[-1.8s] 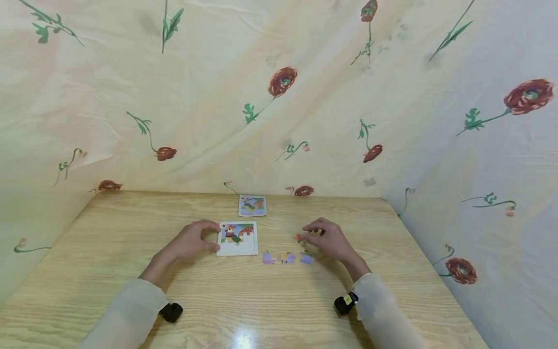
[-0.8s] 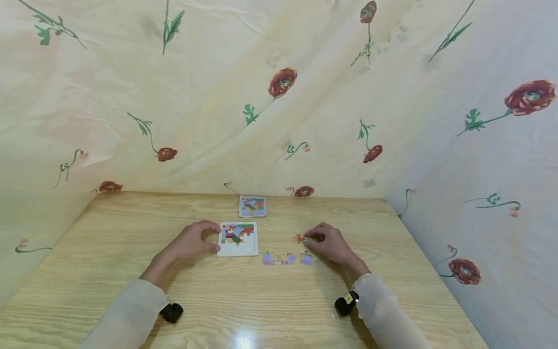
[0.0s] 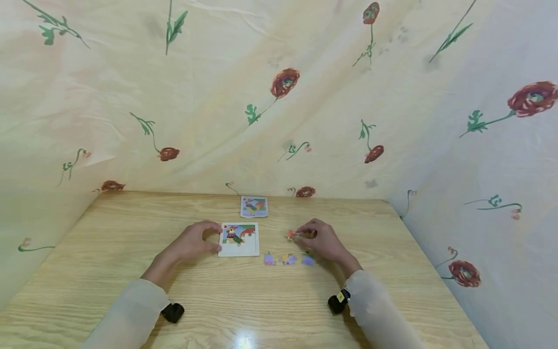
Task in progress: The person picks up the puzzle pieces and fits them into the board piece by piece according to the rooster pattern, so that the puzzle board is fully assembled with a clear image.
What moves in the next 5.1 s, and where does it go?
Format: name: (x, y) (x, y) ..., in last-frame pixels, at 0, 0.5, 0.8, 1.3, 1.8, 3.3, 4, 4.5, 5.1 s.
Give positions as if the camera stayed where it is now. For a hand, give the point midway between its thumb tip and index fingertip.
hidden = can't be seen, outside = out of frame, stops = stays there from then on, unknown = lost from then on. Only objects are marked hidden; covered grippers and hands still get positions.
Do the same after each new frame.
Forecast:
orange-red puzzle piece: (290, 236) (269, 233) (259, 234) (250, 234) stops
right hand: (306, 238) (283, 235) (273, 235) (264, 237) (261, 238) (256, 238) (281, 253) (283, 260) (282, 260)

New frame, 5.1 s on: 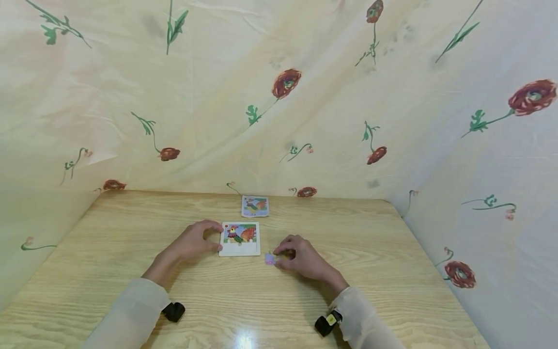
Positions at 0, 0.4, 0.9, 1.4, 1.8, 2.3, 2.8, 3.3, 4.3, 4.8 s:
purple corner puzzle piece: (270, 260) (270, 259) (265, 254) (244, 247) (235, 246) (230, 246) stops
right hand: (283, 260) (283, 260) (277, 254) (256, 246) (248, 246) (243, 246) (242, 248) (240, 246) (237, 247) (261, 240)

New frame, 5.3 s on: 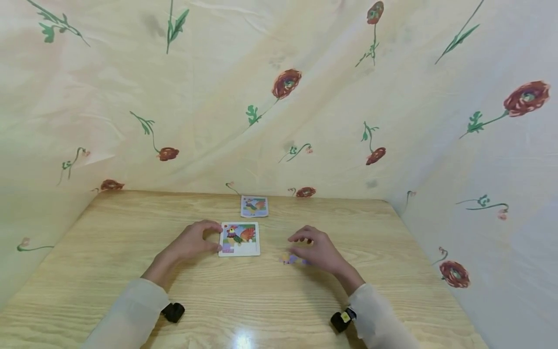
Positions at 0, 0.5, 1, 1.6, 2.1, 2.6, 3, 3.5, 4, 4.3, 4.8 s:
yellow and purple puzzle piece: (289, 259) (288, 259) (288, 259) (288, 259) (280, 251) (265, 244) (253, 242) (244, 244) (239, 246) stops
right hand: (298, 247) (304, 256) (301, 258) (301, 258) (293, 252) (276, 245) (265, 243) (257, 244) (252, 248) stops

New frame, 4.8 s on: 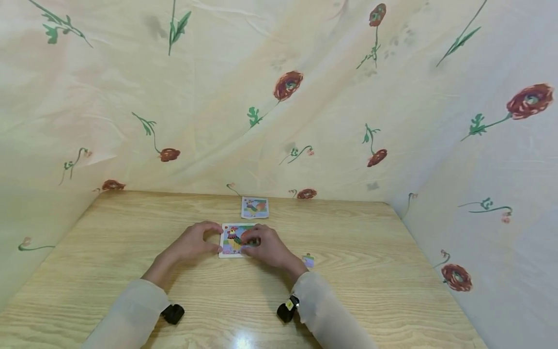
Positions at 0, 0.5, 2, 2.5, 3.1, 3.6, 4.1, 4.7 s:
purple and green puzzle piece: (308, 261) (308, 261) (308, 261) (308, 266) (307, 265) (297, 257) (279, 249) (258, 247)
right hand: (250, 247) (245, 250) (315, 258) (321, 265) (319, 265) (308, 258) (290, 251) (270, 248)

